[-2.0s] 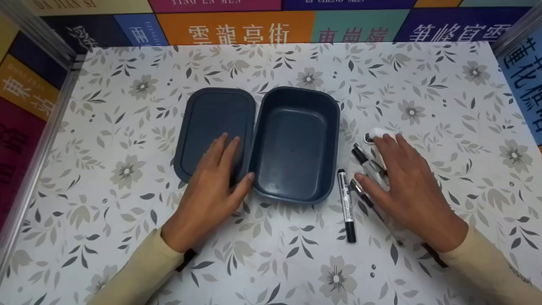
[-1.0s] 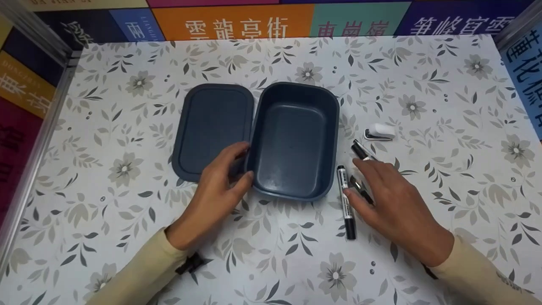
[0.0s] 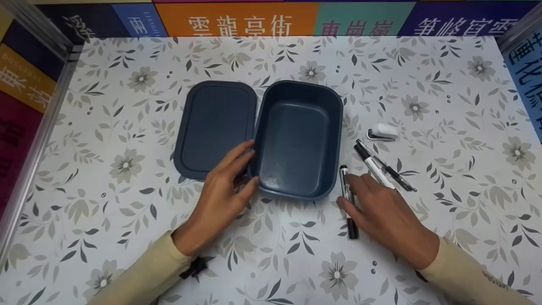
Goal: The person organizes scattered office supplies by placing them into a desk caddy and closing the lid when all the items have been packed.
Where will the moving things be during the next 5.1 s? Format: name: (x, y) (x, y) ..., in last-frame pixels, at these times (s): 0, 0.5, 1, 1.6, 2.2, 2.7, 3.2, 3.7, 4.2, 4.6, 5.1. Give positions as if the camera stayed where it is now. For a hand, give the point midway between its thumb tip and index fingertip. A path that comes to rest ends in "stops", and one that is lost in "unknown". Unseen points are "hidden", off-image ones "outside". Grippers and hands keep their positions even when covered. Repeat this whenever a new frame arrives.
white marker with black cap and printed label: (348, 202) (348, 199) (353, 193) (356, 173) (359, 155) (347, 148) (333, 141) (320, 140) (312, 136) (305, 133) (300, 132)
right hand: (349, 185) (351, 182) (354, 174) (360, 155) (364, 135) (351, 128) (336, 121) (322, 119) (314, 117) (307, 116) (305, 118)

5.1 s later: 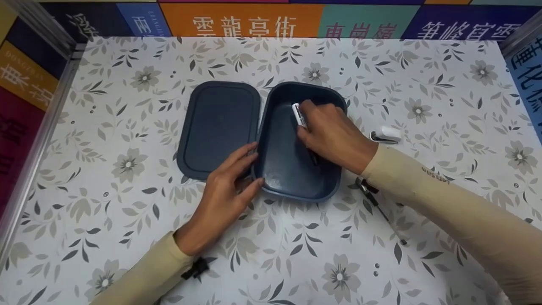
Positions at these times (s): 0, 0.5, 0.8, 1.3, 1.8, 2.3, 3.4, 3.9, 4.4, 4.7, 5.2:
white marker with black cap and printed label: (306, 134) (299, 136) (297, 138) (275, 146) stops
right hand: (309, 120) (301, 122) (299, 125) (304, 127) (316, 126) (333, 135) (360, 171) (368, 181) (374, 190) stops

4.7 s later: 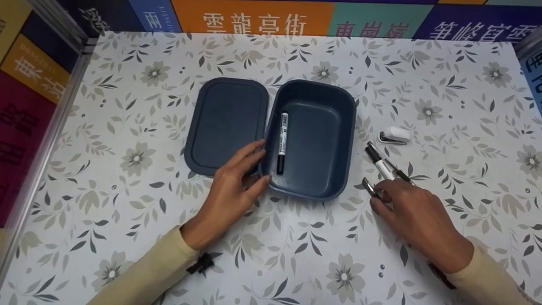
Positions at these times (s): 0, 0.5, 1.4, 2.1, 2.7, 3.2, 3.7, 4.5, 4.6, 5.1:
clear pen with black grip: (389, 210) (389, 209) (392, 198) (387, 173) (369, 155) (354, 147) (345, 142) (327, 133) (326, 133) (318, 132)
right hand: (381, 193) (380, 192) (383, 177) (380, 152) (357, 135) (344, 128) (337, 123) (321, 117) (321, 117) (315, 117)

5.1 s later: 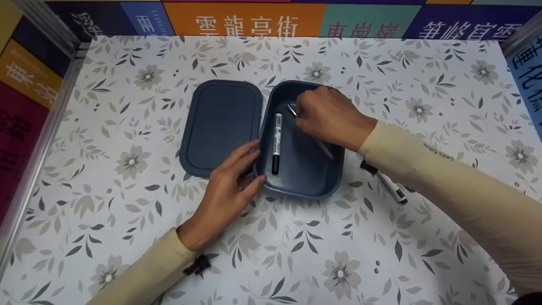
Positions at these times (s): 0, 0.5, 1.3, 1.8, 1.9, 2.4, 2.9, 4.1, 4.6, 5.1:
right hand: (308, 117) (310, 118) (305, 121) (316, 122) (321, 124) (351, 138) (370, 154) (386, 168) stops

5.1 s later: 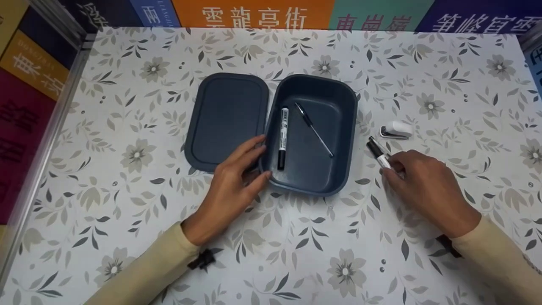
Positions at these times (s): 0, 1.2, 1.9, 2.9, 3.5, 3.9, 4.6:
white marker with black cap: (390, 169) (386, 159) (380, 141) (348, 134) (334, 131) (325, 130) (312, 137)
right hand: (394, 167) (390, 155) (383, 135) (349, 128) (338, 126) (335, 126) (320, 132)

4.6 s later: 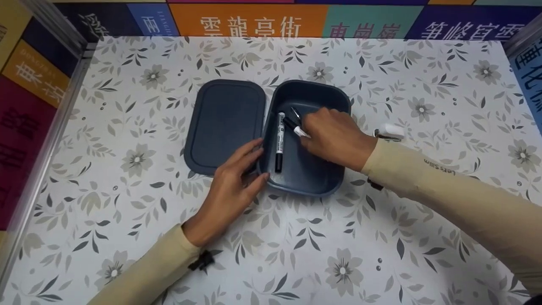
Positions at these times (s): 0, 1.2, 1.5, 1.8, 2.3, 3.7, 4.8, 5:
right hand: (316, 135) (320, 135) (326, 133) (331, 134) (340, 127) (380, 140) (388, 156) (388, 156)

